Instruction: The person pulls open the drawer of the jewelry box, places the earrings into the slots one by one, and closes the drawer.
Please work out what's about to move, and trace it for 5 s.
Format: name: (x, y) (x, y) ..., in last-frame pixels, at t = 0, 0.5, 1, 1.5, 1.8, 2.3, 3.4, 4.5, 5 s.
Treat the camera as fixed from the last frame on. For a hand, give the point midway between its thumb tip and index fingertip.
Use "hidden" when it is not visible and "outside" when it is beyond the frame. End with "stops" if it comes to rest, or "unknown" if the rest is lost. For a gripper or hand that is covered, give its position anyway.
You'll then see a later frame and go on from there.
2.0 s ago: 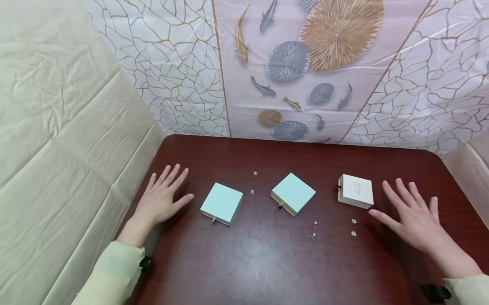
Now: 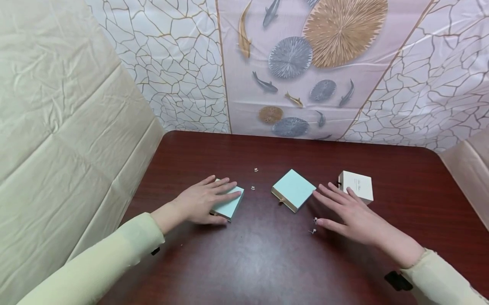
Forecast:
mint green drawer jewelry box: (226, 202) (226, 200) (225, 197) (222, 194) (222, 193) (222, 194) (222, 194) (221, 190) (220, 188)
left hand: (238, 206) (240, 206) (241, 202) (241, 193) (243, 192) (229, 199) (227, 205) (234, 197) (236, 193)
right hand: (319, 207) (311, 216) (308, 219) (303, 221) (301, 222) (302, 220) (289, 219) (280, 209) (277, 207)

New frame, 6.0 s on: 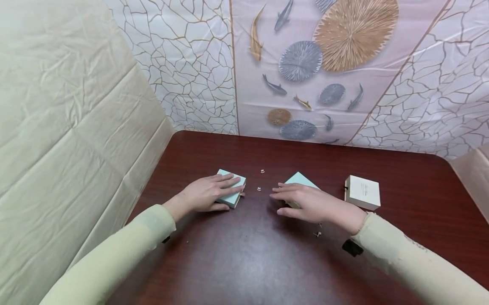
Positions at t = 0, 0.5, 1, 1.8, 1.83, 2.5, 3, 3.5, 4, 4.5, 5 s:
mint green drawer jewelry box: (228, 189) (227, 188) (228, 188) (224, 184) (224, 184) (222, 180) stops
left hand: (241, 197) (237, 194) (237, 194) (235, 190) (235, 190) (234, 186) stops
right hand: (279, 202) (272, 201) (268, 200) (256, 187) (256, 187) (248, 182) (246, 181) (245, 182) (244, 183) (246, 183) (250, 183)

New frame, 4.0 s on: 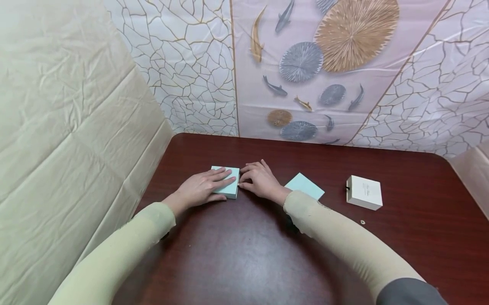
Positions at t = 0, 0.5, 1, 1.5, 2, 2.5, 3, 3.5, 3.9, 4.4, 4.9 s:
right hand: (245, 185) (247, 185) (251, 185) (256, 185) (259, 184) (259, 185) (266, 169) (270, 167) (269, 171) stops

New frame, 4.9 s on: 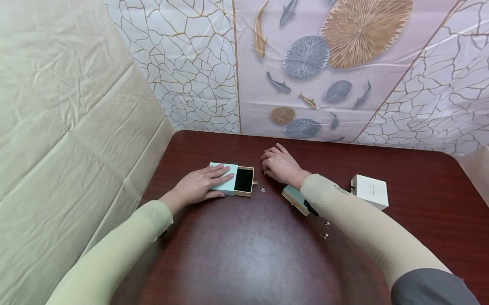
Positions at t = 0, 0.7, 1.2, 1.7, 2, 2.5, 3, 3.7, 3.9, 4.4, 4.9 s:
small silver stud earring: (265, 172) (266, 173) (265, 174) (262, 171) (256, 171) (248, 176) (244, 182) (242, 184) (243, 181) (243, 180) (243, 178)
right hand: (270, 172) (272, 171) (273, 172) (269, 170) (264, 170) (256, 174) (251, 180) (250, 181) (250, 180) (251, 178) (250, 176)

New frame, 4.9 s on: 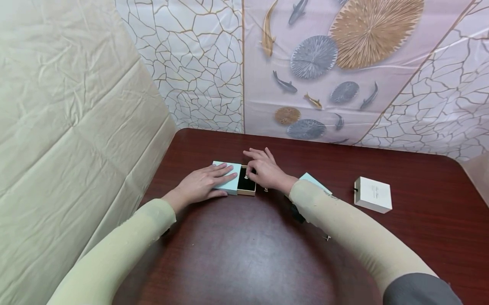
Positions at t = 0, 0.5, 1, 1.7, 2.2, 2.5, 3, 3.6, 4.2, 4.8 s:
right hand: (254, 175) (253, 174) (253, 174) (253, 174) (259, 171) (265, 172) (272, 180) (272, 189) stops

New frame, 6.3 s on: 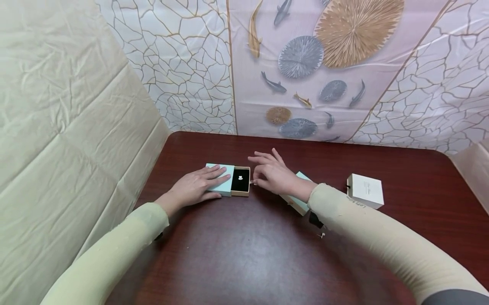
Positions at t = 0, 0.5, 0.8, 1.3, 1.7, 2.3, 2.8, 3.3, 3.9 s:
small silver stud earring: (253, 183) (247, 184) (243, 185) (240, 186) stops
right hand: (262, 183) (254, 183) (250, 184) (246, 185) stops

